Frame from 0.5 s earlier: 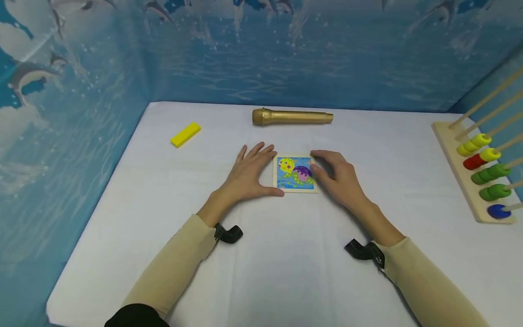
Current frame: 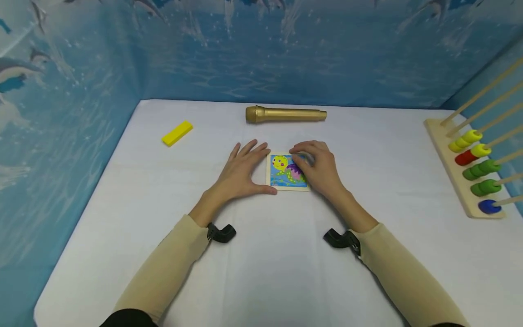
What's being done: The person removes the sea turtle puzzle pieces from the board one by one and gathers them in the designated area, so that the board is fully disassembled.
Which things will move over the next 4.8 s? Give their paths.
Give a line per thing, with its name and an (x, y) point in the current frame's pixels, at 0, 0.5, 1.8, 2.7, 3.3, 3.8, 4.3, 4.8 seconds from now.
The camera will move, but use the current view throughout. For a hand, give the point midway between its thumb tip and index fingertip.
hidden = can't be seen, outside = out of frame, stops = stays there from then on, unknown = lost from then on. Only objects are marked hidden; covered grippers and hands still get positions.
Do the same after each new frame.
right hand: (300, 156) (287, 154) (284, 159) stops

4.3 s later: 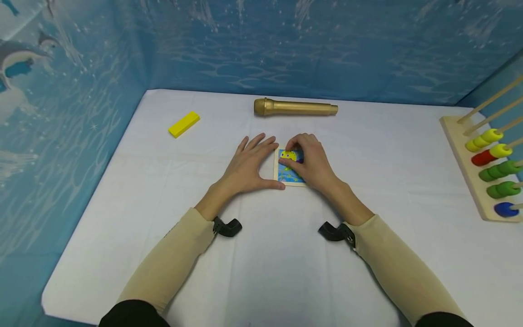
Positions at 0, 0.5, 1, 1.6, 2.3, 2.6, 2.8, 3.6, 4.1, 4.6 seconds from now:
puzzle piece with turtle's face: (287, 154) (288, 151) (292, 147) (317, 138) (330, 141) stops
right hand: (292, 154) (292, 153) (299, 143) (327, 132) (340, 133) (341, 133) (342, 132) (302, 151) (301, 159) (293, 165)

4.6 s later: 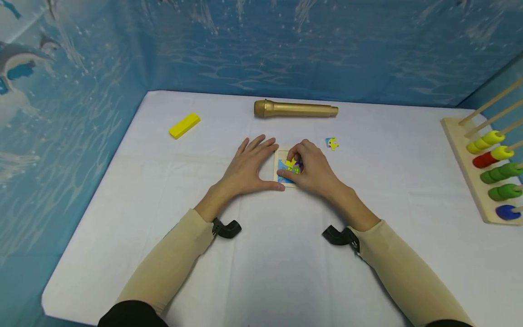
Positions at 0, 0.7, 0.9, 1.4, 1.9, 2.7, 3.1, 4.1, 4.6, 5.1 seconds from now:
puzzle piece with turtle's flipper: (286, 164) (285, 166) (284, 166) (285, 166) (286, 168) (288, 157) (308, 157) (335, 157) stops
right hand: (293, 167) (295, 163) (295, 162) (295, 163) (292, 167) (299, 156) (323, 154) (349, 149) stops

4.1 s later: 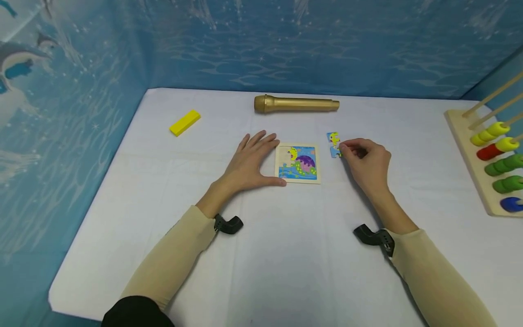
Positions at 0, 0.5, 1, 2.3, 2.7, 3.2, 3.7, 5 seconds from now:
right hand: (351, 144) (353, 144) (350, 144) (354, 142) (353, 143) (346, 148) (340, 147) (293, 171)

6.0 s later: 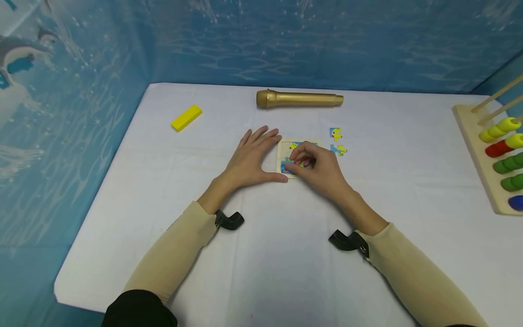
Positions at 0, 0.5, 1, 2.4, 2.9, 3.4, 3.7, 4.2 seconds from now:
blue water corner puzzle piece: (287, 167) (297, 167) (327, 171) (340, 169) hidden hidden hidden hidden
right hand: (298, 163) (309, 161) (339, 163) (350, 156) (316, 144) (309, 147) stops

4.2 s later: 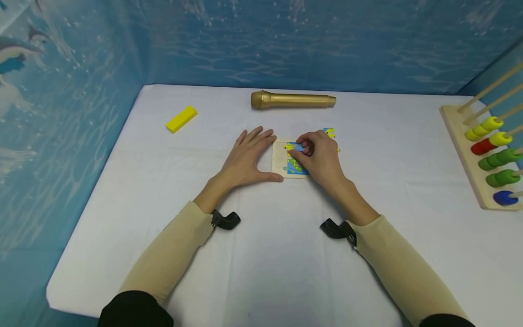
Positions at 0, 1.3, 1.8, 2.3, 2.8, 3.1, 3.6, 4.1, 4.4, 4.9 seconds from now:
yellow and blue edge puzzle piece: (293, 147) (292, 148) (292, 147) (292, 146) (294, 145) (293, 146) (293, 147) (293, 146) (296, 143) (315, 128)
right hand: (303, 148) (296, 150) (295, 149) (295, 150) (302, 144) (304, 144) (301, 149) (301, 147) (303, 144) (327, 127)

